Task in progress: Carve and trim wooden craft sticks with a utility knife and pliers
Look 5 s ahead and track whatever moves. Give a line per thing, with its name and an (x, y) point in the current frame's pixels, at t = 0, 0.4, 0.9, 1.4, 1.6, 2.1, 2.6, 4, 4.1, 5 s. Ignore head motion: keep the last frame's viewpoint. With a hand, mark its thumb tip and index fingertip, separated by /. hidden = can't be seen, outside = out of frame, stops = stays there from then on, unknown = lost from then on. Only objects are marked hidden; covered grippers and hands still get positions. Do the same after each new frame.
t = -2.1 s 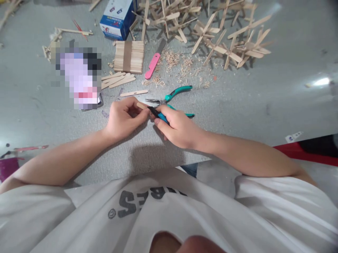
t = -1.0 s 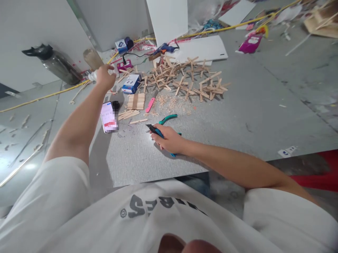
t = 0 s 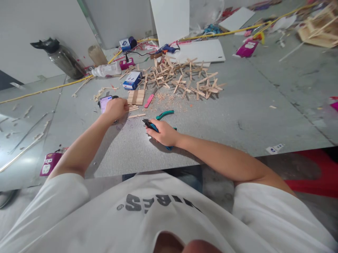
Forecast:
blue utility knife: (153, 126) (155, 124) (162, 125) (157, 124) (156, 121) (154, 125) (168, 130) (165, 138) (164, 139) (165, 142)
wooden craft stick: (132, 110) (128, 112) (139, 120) (139, 120) (139, 120) (146, 127) (145, 129) (150, 136) stops
left hand: (126, 110)/(127, 109) (130, 107)/(128, 110) (142, 126)/(139, 123) (137, 121)/(139, 124) (136, 122)/(139, 123) (139, 130)/(143, 128) (141, 133)/(143, 127) (143, 129)/(144, 130) (142, 129)/(143, 130) (148, 132)/(140, 129)
right hand: (145, 130)/(149, 131) (147, 127)/(150, 128) (154, 120)/(155, 120) (154, 122)/(156, 111) (154, 124)/(155, 107) (157, 131)/(147, 120) (153, 137)/(154, 123) (151, 139)/(147, 136) (151, 139)/(147, 136) (149, 142)/(147, 136)

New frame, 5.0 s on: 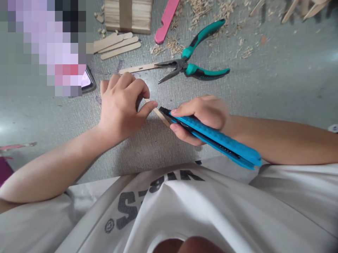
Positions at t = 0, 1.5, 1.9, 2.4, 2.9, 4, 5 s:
blue utility knife: (211, 138) (202, 146) (201, 146) (201, 148) (201, 152) (192, 149) (196, 148)
left hand: (159, 104)/(142, 99) (151, 107)/(138, 89) (153, 104)/(137, 82) (154, 101)/(140, 81) (150, 101)/(140, 80) (146, 104)/(139, 88) (144, 106)/(138, 89)
right hand: (168, 129)/(165, 121) (171, 125)/(166, 127) (169, 127)/(163, 126) (172, 129)/(165, 128) (176, 130)/(167, 130) (172, 131)/(161, 131) (172, 128)/(161, 128)

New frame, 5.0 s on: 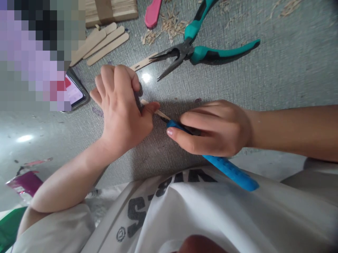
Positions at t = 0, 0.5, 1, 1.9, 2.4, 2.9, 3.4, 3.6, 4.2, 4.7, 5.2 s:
blue utility knife: (211, 156) (211, 156) (215, 155) (215, 156) (216, 155) (217, 153) (211, 159) (213, 159) (216, 160) (221, 155) (222, 148)
left hand: (146, 109)/(134, 94) (147, 107)/(134, 93) (146, 108)/(132, 94) (143, 112)/(130, 93) (145, 112)/(129, 94) (143, 110)/(131, 91) (141, 107)/(134, 88) (148, 102)/(133, 88) (147, 97)/(134, 86) (146, 106)/(129, 102) (144, 102)/(143, 111)

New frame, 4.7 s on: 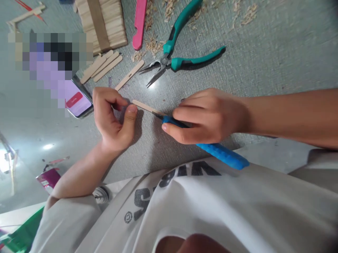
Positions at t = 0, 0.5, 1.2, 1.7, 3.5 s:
blue utility knife: (205, 145) (209, 136) (204, 128) (203, 130) (240, 93)
wooden craft stick: (149, 108) (153, 111) (152, 115) (151, 115) (154, 111)
left hand: (135, 107)/(125, 106) (138, 105)/(140, 113) (140, 107)/(140, 115) (139, 107)/(139, 116) (159, 139)/(147, 119)
right hand: (173, 128)/(162, 129) (171, 126)/(163, 128) (168, 140)/(157, 128) (169, 132)/(161, 128) (183, 102)/(170, 91)

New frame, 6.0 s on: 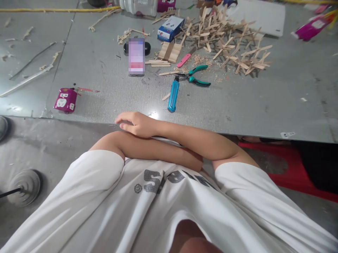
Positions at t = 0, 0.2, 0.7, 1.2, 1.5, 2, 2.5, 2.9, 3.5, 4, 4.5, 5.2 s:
blue utility knife: (174, 94) (174, 94) (174, 94) (174, 94) (174, 94) (174, 94) (172, 86) (212, 81) (210, 81) (209, 76) (202, 76) (201, 78)
wooden craft stick: (166, 96) (166, 96) (166, 96) (166, 96) (166, 96) (166, 96) (166, 96) (166, 96) (173, 95) (173, 99) stops
right hand: (118, 126)/(112, 124) (119, 120)/(112, 110) (118, 119)/(117, 114) (135, 95)/(136, 96) (156, 83)/(154, 85) (164, 92)/(159, 95) (176, 95)/(166, 97) (191, 95)/(191, 92) (191, 84)/(197, 92) (187, 86)/(184, 94) (186, 86)/(180, 90) (183, 90)/(181, 87)

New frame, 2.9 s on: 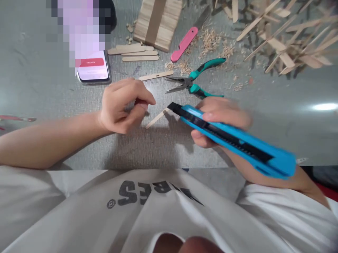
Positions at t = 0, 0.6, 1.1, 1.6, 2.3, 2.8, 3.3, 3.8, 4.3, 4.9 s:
blue utility knife: (232, 141) (228, 137) (229, 129) (214, 126) (211, 128) (211, 128) (210, 130) (206, 138) (214, 131) (211, 132)
left hand: (144, 104)/(151, 109) (158, 131)/(165, 111) (155, 133)/(162, 108) (157, 132)/(168, 109) (158, 129)/(168, 105) (157, 130)/(170, 106) (158, 128)/(170, 105) stops
right hand: (188, 139)/(188, 121) (190, 128)/(199, 133) (183, 122)/(177, 120) (180, 119)/(170, 112) (175, 123)/(171, 119) (177, 122)/(172, 119) (175, 122)/(172, 123) (175, 127)/(173, 126) (176, 122)/(173, 122) (176, 123)/(173, 124)

